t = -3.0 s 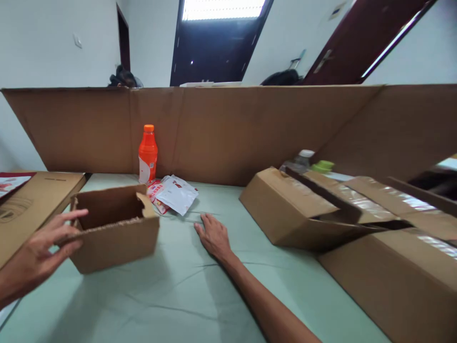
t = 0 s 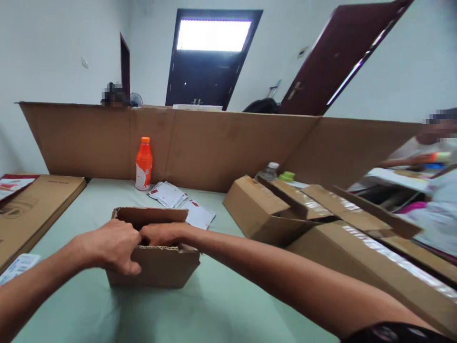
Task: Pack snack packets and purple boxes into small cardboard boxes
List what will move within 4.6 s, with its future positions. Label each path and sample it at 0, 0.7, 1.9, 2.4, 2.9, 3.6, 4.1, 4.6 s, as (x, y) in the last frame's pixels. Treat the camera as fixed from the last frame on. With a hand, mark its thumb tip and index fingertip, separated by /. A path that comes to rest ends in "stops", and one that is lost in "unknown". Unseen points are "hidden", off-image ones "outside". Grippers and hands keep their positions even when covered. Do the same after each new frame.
small cardboard box with torn flaps: (154, 252) (164, 245) (165, 253) (162, 248) (162, 249) stops
white snack packet: (199, 214) (195, 215) hidden (163, 258) (163, 258) hidden hidden hidden
bunch of white snack packets: (168, 194) (168, 194) (168, 194) (168, 194) (163, 200) (199, 219) (161, 237) (150, 247)
left hand: (133, 268)/(127, 261) (131, 259)/(134, 267) (135, 264)/(142, 255) (138, 270)/(138, 275) unknown
right hand: (145, 252)/(142, 257) (212, 221)/(197, 212) (153, 251)/(153, 257) (174, 187)/(175, 183) (166, 198)/(169, 197) (192, 209)/(195, 211) (179, 236)/(174, 245) (153, 245)/(149, 248)

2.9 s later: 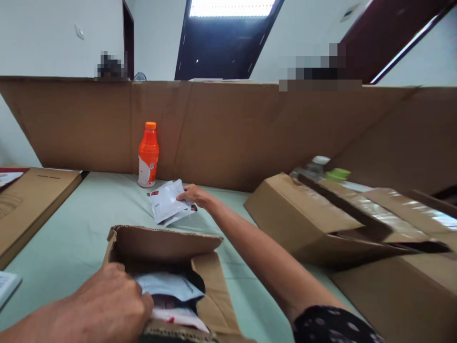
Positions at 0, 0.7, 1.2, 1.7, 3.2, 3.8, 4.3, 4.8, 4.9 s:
small cardboard box with torn flaps: (168, 285) (168, 293) (169, 293) (170, 293) (155, 290) (245, 314) outside outside outside
bunch of white snack packets: (170, 202) (219, 234) (170, 277) (153, 275) hidden hidden hidden hidden hidden
right hand: (173, 199)/(176, 197) (210, 221)/(213, 223) (197, 281)/(187, 292) (156, 273)/(150, 274) outside/(164, 273) outside/(261, 297) outside (244, 245)/(231, 237) (233, 221)/(218, 218)

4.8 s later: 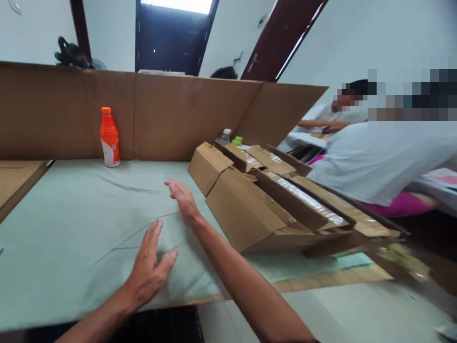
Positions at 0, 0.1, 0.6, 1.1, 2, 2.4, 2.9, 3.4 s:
small cardboard box with torn flaps: (250, 212) (250, 212) (250, 212) (250, 212) (250, 212) (250, 212) (250, 212) (222, 222)
left hand: (172, 253)/(163, 224) (178, 251)/(167, 225) outside (200, 301)/(209, 304) (207, 303)/(221, 314) (211, 330)/(226, 331) outside (142, 296)/(147, 303)
right hand: (169, 184)/(166, 185) (168, 175)/(161, 178) (197, 197)/(183, 187) (200, 201)/(185, 189) (198, 200)/(185, 191) (195, 193)/(180, 190) (230, 199)/(236, 184) (222, 221)/(224, 228)

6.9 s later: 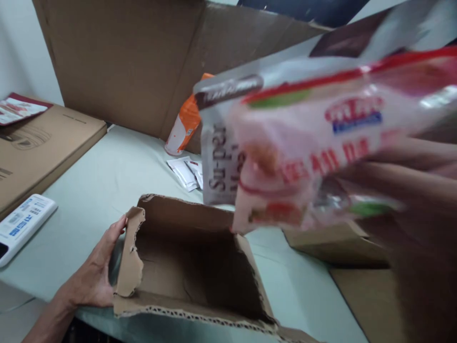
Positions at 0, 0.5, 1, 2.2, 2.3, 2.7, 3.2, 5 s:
small cardboard box with torn flaps: (193, 267) (198, 261) (66, 112) (76, 97) stops
cardboard box with printed flap: hidden hidden hidden (333, 208) (335, 217) (347, 299) outside (220, 315)
left hand: (135, 296)/(123, 218) (139, 302)/(127, 214) (70, 140)/(8, 103) (170, 276)/(180, 246) (170, 278)/(179, 247) (181, 283)/(181, 216) outside/(174, 228) (152, 325)/(132, 225)

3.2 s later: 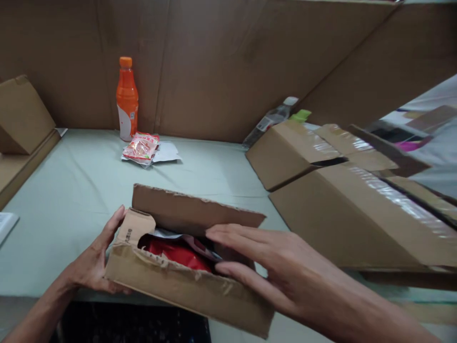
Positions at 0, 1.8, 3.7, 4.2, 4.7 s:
cardboard box with printed flap: (193, 262) (135, 248) (84, 191) outside (12, 118)
left hand: (127, 289)/(116, 205) (107, 279)/(80, 213) (54, 247)/(10, 202) outside (102, 206)/(89, 180)
right hand: (226, 266)/(204, 249) (159, 202)/(150, 206) (152, 168)/(152, 167) (169, 191)/(168, 186) (161, 206)/(158, 197)

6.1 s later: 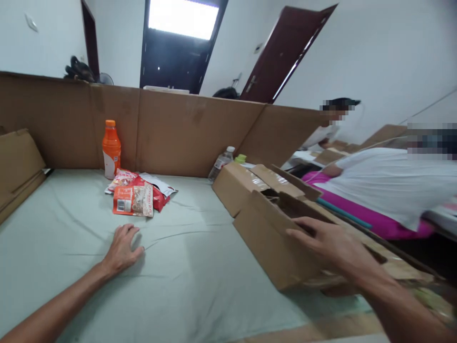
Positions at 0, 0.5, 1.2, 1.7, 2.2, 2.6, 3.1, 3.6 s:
long taped cardboard box: (293, 243) (162, 298) (167, 292) (168, 295) (167, 285) (168, 274) (165, 294) (163, 280)
white packets with maroon squares: hidden (142, 266) (143, 272) (136, 272) (176, 212) (140, 158) (131, 184) (131, 184)
left hand: (143, 241)/(141, 228) (106, 330)/(108, 234) (109, 338)/(111, 251) (106, 336)/(110, 250) (109, 337)/(107, 249) (115, 304)/(109, 248) (109, 329)/(104, 244) (109, 317)/(105, 244)
right hand: (286, 221)/(291, 225) outside (173, 293)/(166, 289) (162, 279)/(165, 288) (198, 214)/(194, 227) (154, 171)/(151, 173) (166, 234)/(159, 235) (178, 281)/(149, 273)

